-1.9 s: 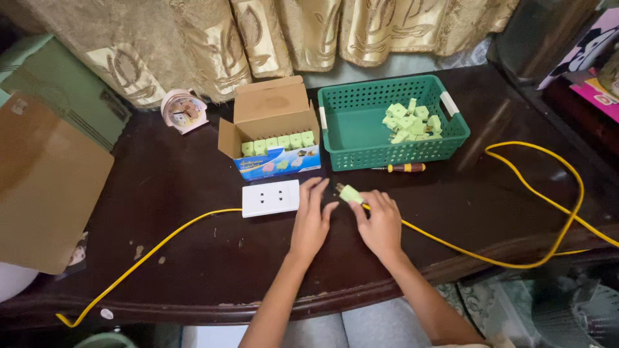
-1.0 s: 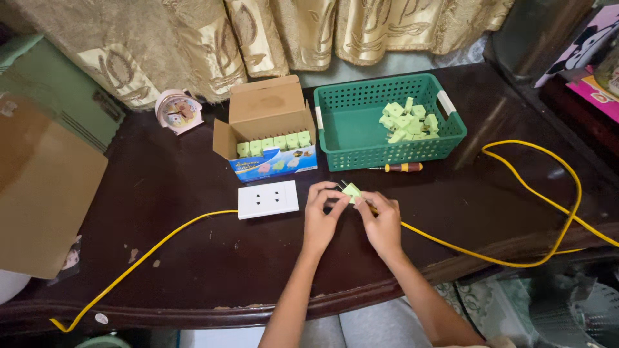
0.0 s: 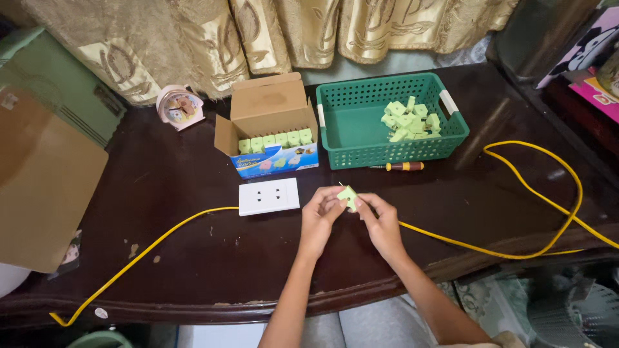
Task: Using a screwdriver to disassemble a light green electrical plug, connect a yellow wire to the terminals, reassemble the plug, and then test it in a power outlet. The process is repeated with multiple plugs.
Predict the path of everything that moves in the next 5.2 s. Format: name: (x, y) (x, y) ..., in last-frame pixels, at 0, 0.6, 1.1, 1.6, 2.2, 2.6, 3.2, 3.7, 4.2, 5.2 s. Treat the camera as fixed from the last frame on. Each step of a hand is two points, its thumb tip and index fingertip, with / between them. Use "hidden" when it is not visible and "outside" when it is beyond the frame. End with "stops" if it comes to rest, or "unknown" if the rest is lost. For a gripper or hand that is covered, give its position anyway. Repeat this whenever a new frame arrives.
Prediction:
left hand: (348, 201)/(344, 188) (347, 198)/(339, 186) (343, 205)/(341, 196) (344, 216)/(332, 211) (344, 204)/(339, 207) (344, 205)/(331, 197) (343, 204)/(336, 190) (344, 203)/(334, 193) (342, 218)/(331, 216) (337, 206)/(334, 209)
right hand: (357, 201)/(351, 200) (360, 198)/(353, 193) (350, 202)/(352, 193) (345, 208)/(345, 197) (353, 200)/(352, 193) (349, 204)/(345, 198) (351, 206)/(345, 200) (348, 207)/(342, 201) (345, 208)/(345, 201) (348, 204)/(347, 197)

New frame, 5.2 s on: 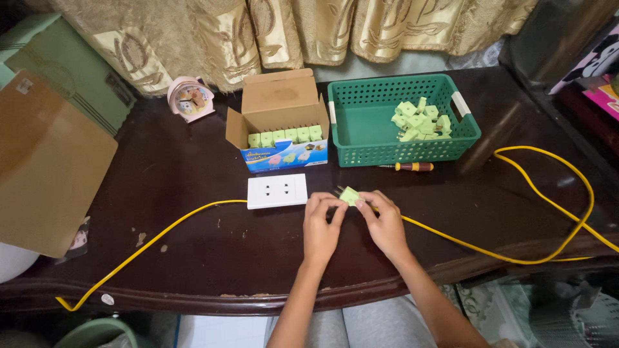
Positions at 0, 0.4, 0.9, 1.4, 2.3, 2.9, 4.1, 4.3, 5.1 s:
light green plug with yellow wire: (350, 196) (349, 197) (349, 199) (356, 187) (336, 178) stops
left hand: (345, 204)/(342, 207) (348, 205)/(339, 205) (343, 199)/(339, 199) (364, 208)/(357, 189) (339, 185)/(339, 178) (334, 186)/(335, 180) (335, 185)/(340, 183) (336, 186)/(340, 184) (330, 187)/(334, 186)
right hand: (356, 203)/(355, 196) (357, 204)/(354, 197) (358, 204)/(351, 199) (367, 198)/(360, 186) (369, 197)/(368, 189) (354, 195)/(354, 196) (341, 186)/(345, 180) (345, 184)/(347, 176) (401, 178)/(410, 169)

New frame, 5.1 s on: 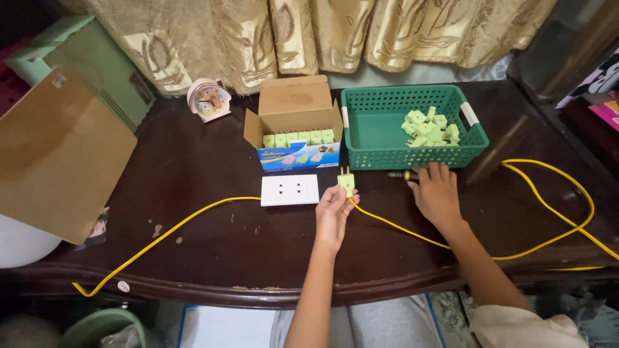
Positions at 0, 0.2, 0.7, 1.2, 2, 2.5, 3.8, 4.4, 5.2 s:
red and yellow screwdriver: (413, 175) (404, 185) (366, 203) (368, 199) (370, 201) (372, 204) stops
right hand: (411, 183)/(419, 175) (399, 187)/(404, 184) (358, 206)/(363, 194) (360, 202)/(366, 194) (361, 206)/(367, 195) (357, 210)/(371, 192) (367, 200)/(368, 193) (364, 203)/(370, 198) (361, 206)/(372, 201)

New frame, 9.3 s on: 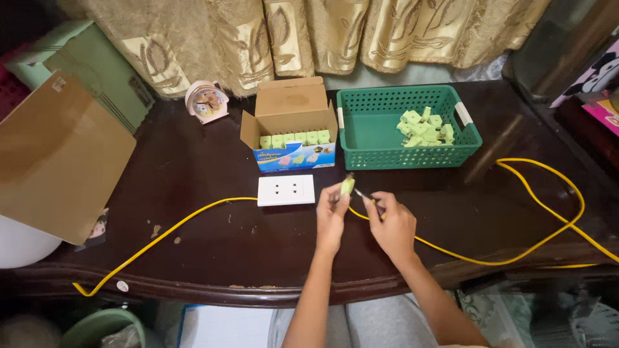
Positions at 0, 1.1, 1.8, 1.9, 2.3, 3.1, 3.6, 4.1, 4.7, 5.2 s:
light green plug with yellow wire: (347, 186) (340, 188) (320, 186) (316, 189) (314, 179) (293, 178) (296, 178) (300, 183) stops
red and yellow screwdriver: (373, 202) (384, 189) (390, 190) stops
left hand: (346, 194)/(344, 185) (349, 190)/(340, 181) (330, 193)/(309, 164) (327, 195)/(305, 168) (317, 204)/(270, 173) (306, 201)/(265, 181) (306, 205)/(265, 182) (312, 201)/(265, 180) (373, 283)/(400, 265) unknown
right hand: (367, 202)/(375, 197) (370, 187)/(374, 185) (332, 194)/(324, 188) (329, 190)/(323, 184) (316, 180)/(320, 173) (290, 186)/(293, 175) (292, 186)/(295, 177) (321, 200)/(329, 187) (335, 199)/(333, 203) (334, 198)/(333, 201)

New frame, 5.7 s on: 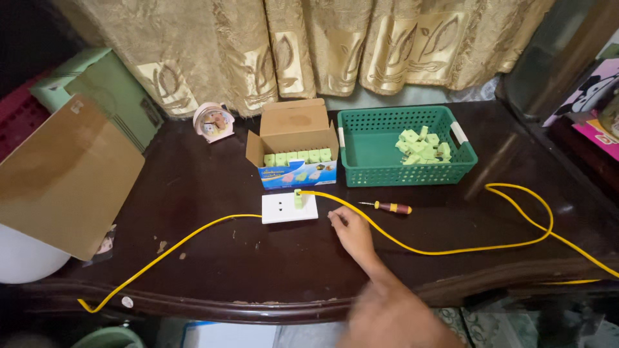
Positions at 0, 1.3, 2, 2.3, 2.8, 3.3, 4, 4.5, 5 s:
right hand: (331, 213)/(329, 216) (331, 211)/(329, 216) (332, 212)/(329, 215) (327, 216)/(322, 208) (321, 221)/(317, 210) (294, 201)/(296, 190) (294, 202)/(295, 188) (294, 200)/(295, 189) (307, 194)/(306, 186)

